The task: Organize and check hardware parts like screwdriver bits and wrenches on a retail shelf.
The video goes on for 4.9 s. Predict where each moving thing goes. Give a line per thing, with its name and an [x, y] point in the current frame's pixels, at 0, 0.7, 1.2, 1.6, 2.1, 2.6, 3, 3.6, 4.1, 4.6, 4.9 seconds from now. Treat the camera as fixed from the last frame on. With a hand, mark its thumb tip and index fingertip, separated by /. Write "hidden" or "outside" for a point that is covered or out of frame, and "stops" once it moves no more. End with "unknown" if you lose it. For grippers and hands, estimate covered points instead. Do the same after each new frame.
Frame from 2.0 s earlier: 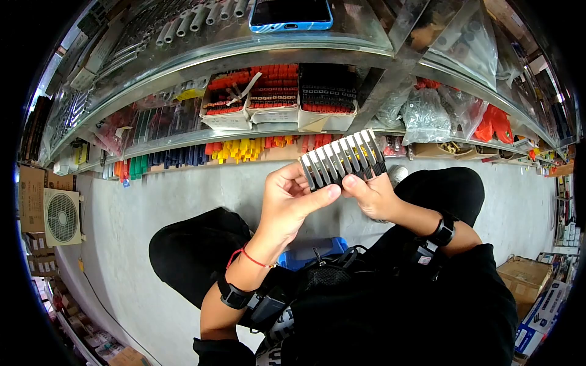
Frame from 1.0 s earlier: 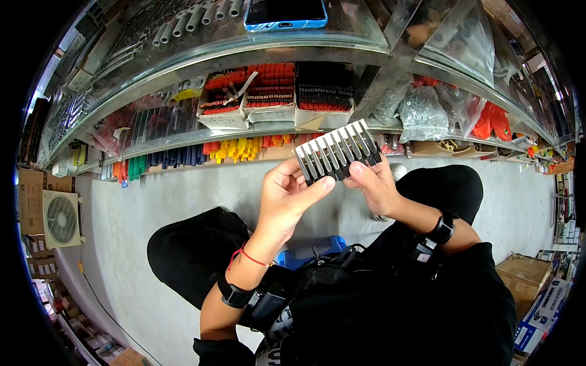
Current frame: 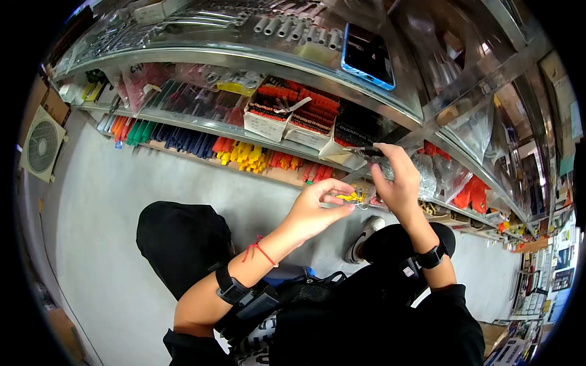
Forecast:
black holder strip of screwdriver bits: [366, 151] [357, 139] [352, 138] [350, 135] [355, 141] [352, 137] [352, 133] [350, 138] [348, 141] [352, 146] [357, 148]
left hand: [354, 210]/[353, 193] [350, 218]/[349, 201] [351, 219]/[350, 202] [351, 220]/[350, 203] [352, 218]/[352, 204] [351, 220]/[351, 204] [350, 218]/[350, 204] [350, 218]/[350, 203] [342, 204]/[339, 183] [332, 167]/[342, 143] [336, 161]/[344, 145]
right hand: [376, 167]/[379, 148] [360, 146]/[363, 130] [352, 147]/[354, 130] [349, 140]/[352, 124] [359, 147]/[362, 132] [356, 143]/[359, 129] [358, 136]/[364, 121] [352, 144]/[357, 130] [347, 150]/[352, 133] [356, 168]/[364, 152] [371, 174]/[375, 159]

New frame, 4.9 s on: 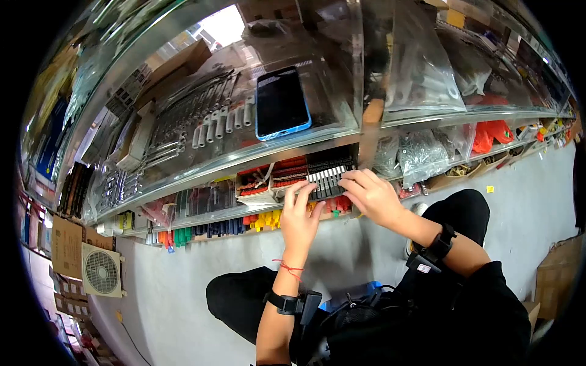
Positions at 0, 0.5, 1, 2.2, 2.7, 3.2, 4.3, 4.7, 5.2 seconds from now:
left hand: [318, 201]/[314, 186] [322, 193]/[318, 177] [320, 187]/[318, 175] [280, 217]/[274, 208] [290, 217]/[284, 208] [286, 214]/[281, 209] [273, 201]/[306, 195] [295, 210]/[290, 202] [294, 216]/[288, 207]
right hand: [353, 196]/[346, 183] [356, 190]/[351, 179] [358, 188]/[355, 181] [253, 120]/[273, 59] [264, 110]/[280, 55] [292, 125]/[287, 122] [322, 213]/[303, 201] [292, 117]/[282, 84] [297, 116]/[284, 86]

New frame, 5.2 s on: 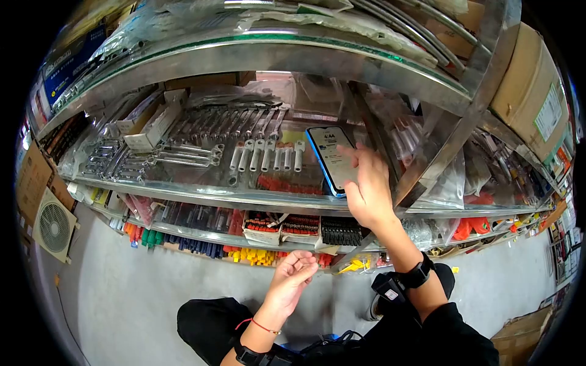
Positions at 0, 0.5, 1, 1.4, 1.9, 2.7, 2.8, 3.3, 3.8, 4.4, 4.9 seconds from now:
right hand: [351, 182]/[351, 152] [352, 181]/[352, 154] [359, 180]/[356, 157] [372, 187]/[371, 173] [354, 182]/[354, 159] [352, 176]/[351, 160] [362, 175]/[361, 161] [368, 177]/[376, 161] [369, 174]/[376, 157] [369, 175]/[370, 157] [368, 176]/[367, 160]

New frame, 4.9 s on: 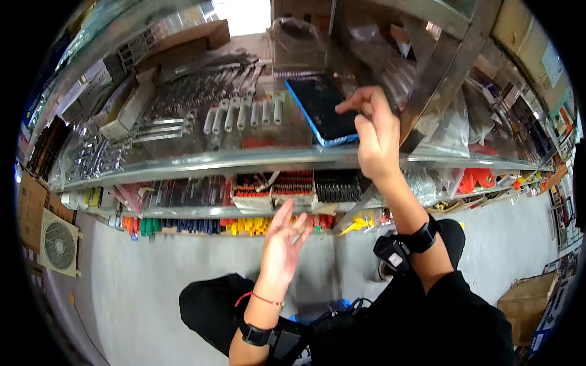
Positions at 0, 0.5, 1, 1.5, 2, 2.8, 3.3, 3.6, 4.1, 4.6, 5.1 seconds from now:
left hand: [296, 232]/[290, 201] [291, 224]/[287, 197] [290, 220]/[287, 194] stops
right hand: [359, 118]/[355, 101] [360, 118]/[354, 99] [385, 112]/[370, 88] [388, 124]/[376, 83] [371, 120]/[366, 85] [369, 121]/[361, 83] [355, 95]/[357, 81] [358, 94]/[356, 79] [371, 96]/[359, 75] [368, 108]/[349, 77] [355, 97]/[352, 76]

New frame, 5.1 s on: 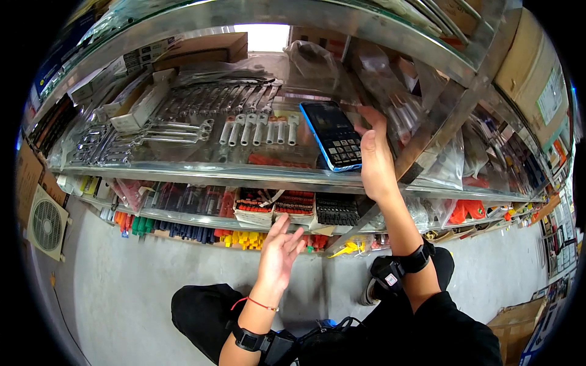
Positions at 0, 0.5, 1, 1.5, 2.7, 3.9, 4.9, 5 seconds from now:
right hand: [367, 130]/[365, 109] [364, 131]/[365, 108] [363, 133]/[360, 114] [352, 134]/[359, 115] [379, 127]/[367, 114] [367, 129]/[363, 117] [359, 141]/[370, 116] [345, 142]/[365, 116]

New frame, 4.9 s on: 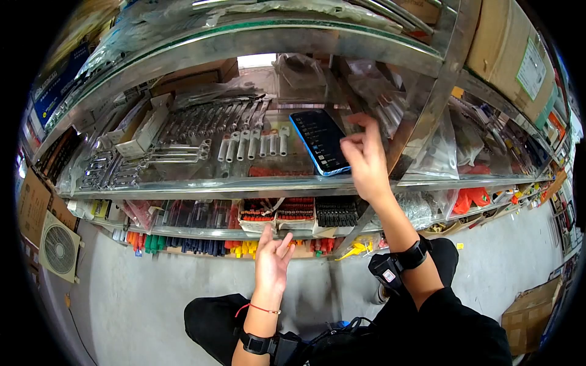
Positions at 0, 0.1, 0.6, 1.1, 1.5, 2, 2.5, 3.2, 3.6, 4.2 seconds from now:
left hand: [279, 243]/[269, 224] [279, 242]/[269, 224] [279, 244]/[267, 226] [271, 248]/[264, 228] [265, 250]/[257, 232] [274, 251]/[272, 237] [287, 246]/[289, 235] [266, 238]/[267, 226] [237, 243]/[239, 230] [206, 263]/[207, 253]
right hand: [343, 145]/[352, 119] [330, 147]/[348, 120] [308, 146]/[335, 110] [301, 142]/[325, 100] [312, 152]/[326, 121] [346, 230]/[343, 219] [350, 227]/[346, 213] [348, 226]/[341, 213] [344, 226]/[339, 216] [364, 257]/[363, 248]

